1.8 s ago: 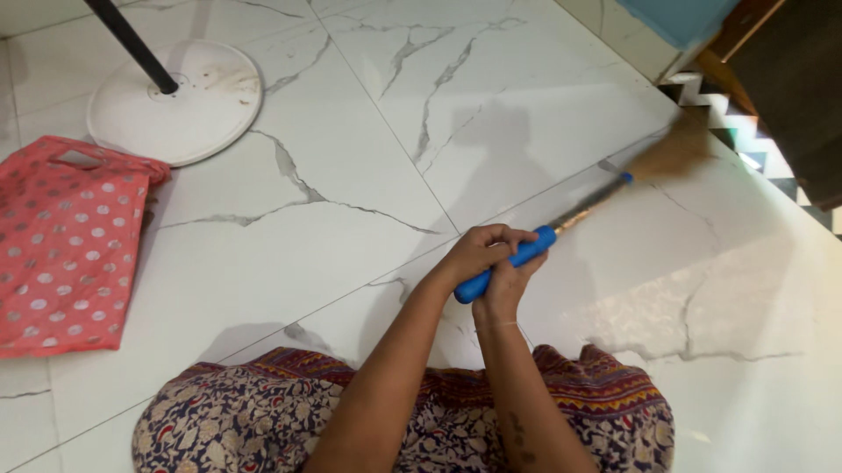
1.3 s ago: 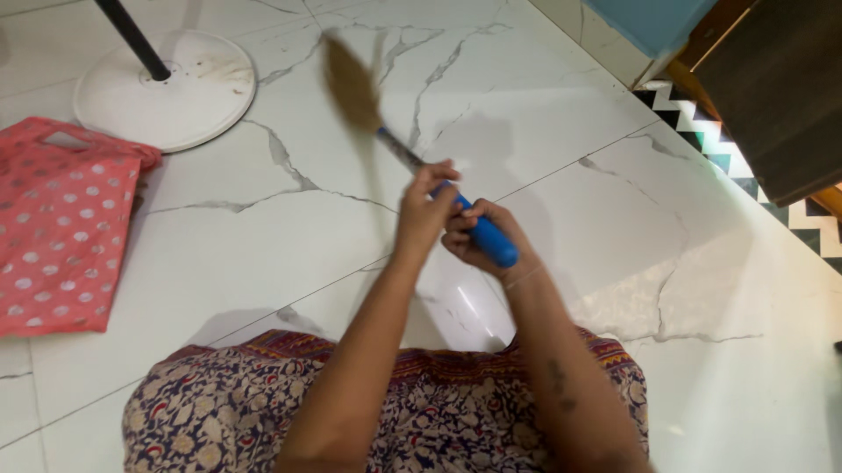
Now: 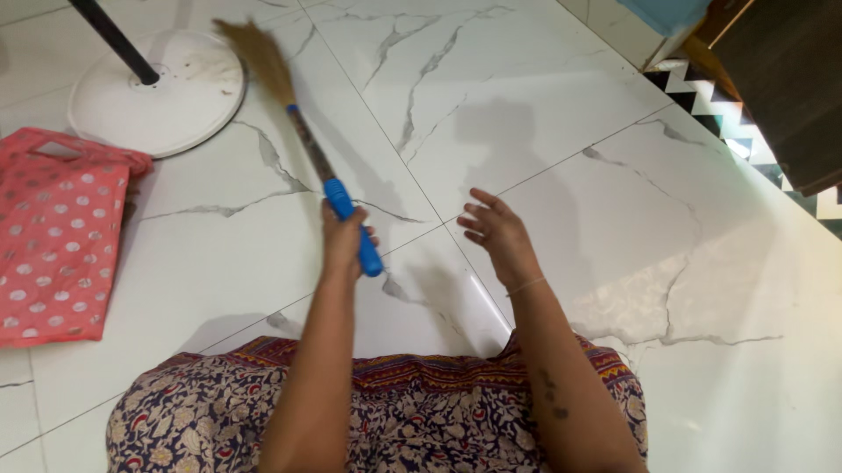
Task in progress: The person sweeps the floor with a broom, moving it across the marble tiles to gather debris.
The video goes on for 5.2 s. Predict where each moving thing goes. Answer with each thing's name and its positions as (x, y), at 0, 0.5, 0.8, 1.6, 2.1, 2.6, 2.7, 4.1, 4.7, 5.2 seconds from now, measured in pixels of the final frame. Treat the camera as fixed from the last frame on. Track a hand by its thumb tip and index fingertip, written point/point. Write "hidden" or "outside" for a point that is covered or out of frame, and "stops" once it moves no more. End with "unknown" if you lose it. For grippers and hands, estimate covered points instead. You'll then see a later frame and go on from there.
grass broom with blue handle: (307, 138) (585, 200) (469, 79) (527, 155) (497, 92) (567, 121) (620, 140) (425, 117) (323, 179) (447, 157)
left hand: (363, 213)/(330, 196) (495, 290)/(498, 252) (469, 223)/(442, 177) (489, 253)/(485, 211) (513, 226)/(488, 189) (379, 208)/(385, 201) (387, 207)/(394, 200) (425, 224)/(407, 199) (387, 238)/(362, 222) (445, 247)/(429, 208)
right hand: (473, 204)/(470, 189) (529, 220)/(525, 227) (514, 190)/(503, 161) (499, 208)/(480, 222) (494, 198)/(477, 180) (579, 181)/(572, 177) (563, 189)/(566, 190) (464, 220)/(462, 163) (430, 217)/(426, 202) (469, 204)/(470, 189)

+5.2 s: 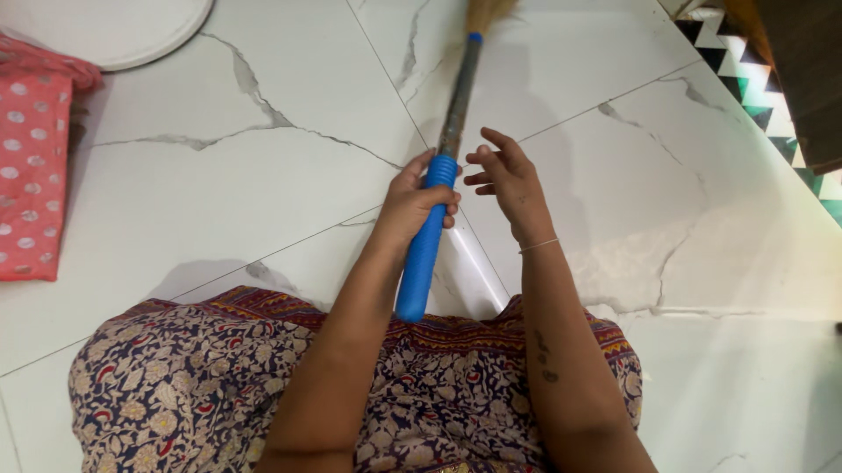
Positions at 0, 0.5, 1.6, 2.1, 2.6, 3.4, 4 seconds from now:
grass broom with blue handle: (462, 92) (348, 120) (485, 62) (362, 47) (593, 68) (529, 84) (400, 85)
left hand: (452, 193)/(436, 150) (443, 176)/(389, 164) (469, 183)/(446, 123) (437, 120)/(392, 88) (534, 158)/(534, 113) (363, 139)/(356, 120) (400, 160)/(396, 144)
right hand: (482, 148)/(482, 131) (454, 173)/(453, 147) (514, 135)/(519, 119) (494, 132)/(492, 117) (548, 130)/(539, 123) (549, 139)/(528, 126) (442, 161)/(432, 157)

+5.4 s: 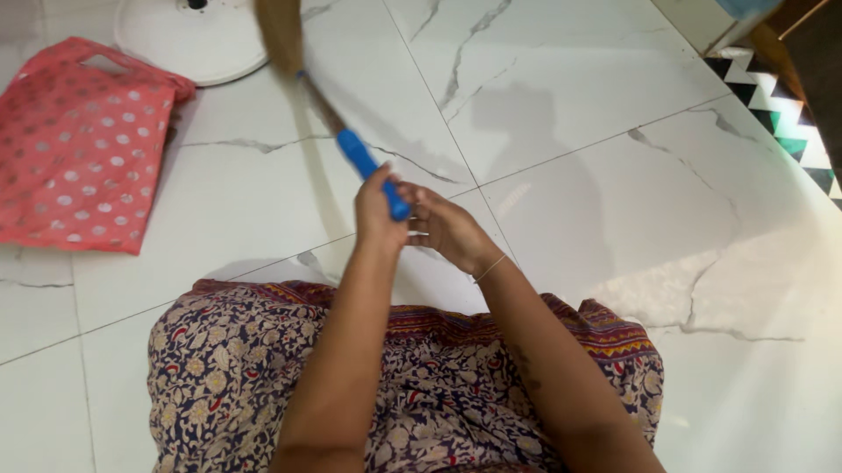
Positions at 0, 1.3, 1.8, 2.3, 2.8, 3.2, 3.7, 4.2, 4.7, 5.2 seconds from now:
grass broom with blue handle: (320, 99) (439, 71) (579, 59) (435, 69) (574, 55) (371, 76) (600, 59) (362, 89) (609, 108) (503, 60)
left hand: (391, 164)/(395, 174) (487, 163)/(486, 171) (537, 155)/(538, 152) (486, 164)/(467, 153) (529, 155)/(517, 130) (477, 165)/(426, 152) (544, 152)/(541, 120) (479, 170)/(426, 158) (530, 185)/(536, 170) (482, 195)/(468, 163)
right hand: (421, 190)/(398, 193) (492, 167)/(476, 164) (536, 157)/(549, 136) (492, 159)/(472, 153) (534, 149)/(537, 131) (483, 158)/(455, 152) (549, 146)/(533, 139) (482, 162)/(453, 156) (536, 173)/(524, 181) (474, 182)/(466, 185)

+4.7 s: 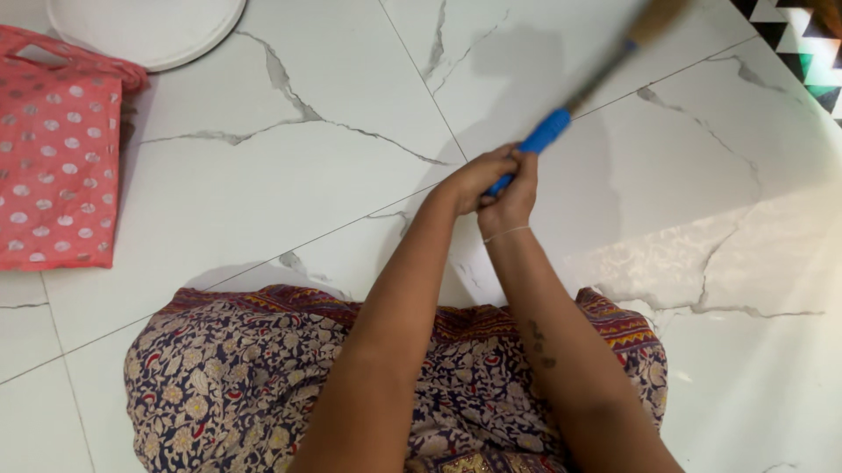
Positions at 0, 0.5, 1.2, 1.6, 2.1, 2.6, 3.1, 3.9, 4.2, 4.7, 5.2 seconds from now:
grass broom with blue handle: (600, 75) (481, 28) (533, 59) (550, 69) (362, 67) (554, 68) (426, 55) (481, 56) (527, 62) (514, 63) (508, 46)
left hand: (518, 164)/(525, 146) (468, 177)/(452, 144) (492, 173)/(486, 147) (484, 176)/(483, 153) (446, 181)/(407, 165) (485, 176)/(490, 154) (428, 181)/(437, 169) (471, 170)/(500, 190) (490, 190)/(498, 210) (491, 177)/(494, 186) (473, 165)/(506, 168)
right hand: (523, 150)/(511, 159) (458, 165)/(451, 167) (490, 160)/(480, 162) (478, 158)/(470, 165) (431, 171)/(422, 180) (485, 162)/(475, 170) (424, 175)/(437, 166) (483, 136)/(468, 137) (498, 154)/(518, 131) (491, 154)/(518, 122) (504, 130)/(481, 140)

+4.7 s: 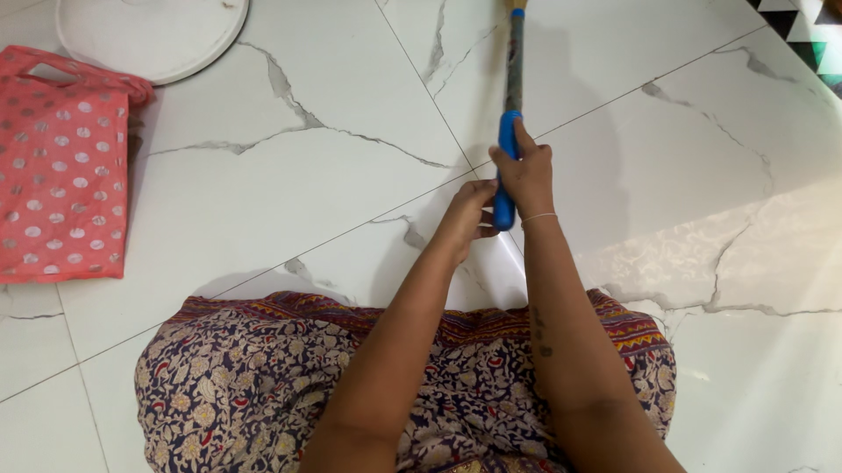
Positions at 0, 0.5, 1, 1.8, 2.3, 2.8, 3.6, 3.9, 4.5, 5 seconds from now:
grass broom with blue handle: (514, 60) (507, 44) (501, 49) (493, 51) (447, 55) (445, 43) (350, 80) (515, 29) (564, 64) (403, 77)
left hand: (492, 176)/(496, 185) (474, 165)/(507, 167) (472, 173)/(477, 199) (452, 165)/(454, 168) (439, 157)/(431, 153) (441, 157)/(416, 143) (400, 159)/(388, 144) (423, 167)/(410, 150) (423, 160)/(420, 149) (410, 158)/(408, 147)
right hand: (492, 153)/(520, 120) (504, 129)/(482, 139) (481, 144)/(496, 120) (499, 143)/(485, 138) (448, 156)/(443, 142) (485, 135)/(475, 146) (448, 152)/(436, 149) (543, 119)/(536, 127) (460, 194)/(476, 180) (486, 168)/(460, 162)

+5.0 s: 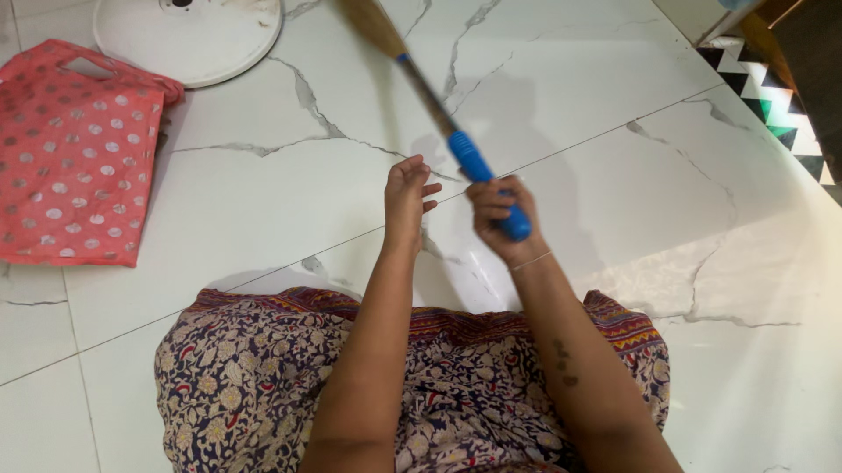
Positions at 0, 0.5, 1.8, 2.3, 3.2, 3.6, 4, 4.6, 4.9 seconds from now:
grass broom with blue handle: (426, 92) (638, 123) (612, 115) (379, 102) (504, 69) (457, 81) (671, 129) (377, 89) (473, 71)
left hand: (425, 169)/(421, 160) (434, 170)/(432, 162) (447, 170)/(441, 163) (422, 168)/(417, 160) (443, 176)/(440, 169) (433, 172)/(428, 167) (442, 177)/(437, 171) (422, 182)/(432, 181) (432, 181)/(431, 175)
right hand: (499, 182)/(474, 176) (566, 171)/(564, 177) (529, 185)/(544, 182) (497, 168)/(494, 175) (464, 192)/(480, 155) (558, 151)/(554, 153) (603, 166)/(606, 167) (448, 197)/(426, 167) (522, 157)/(520, 161)

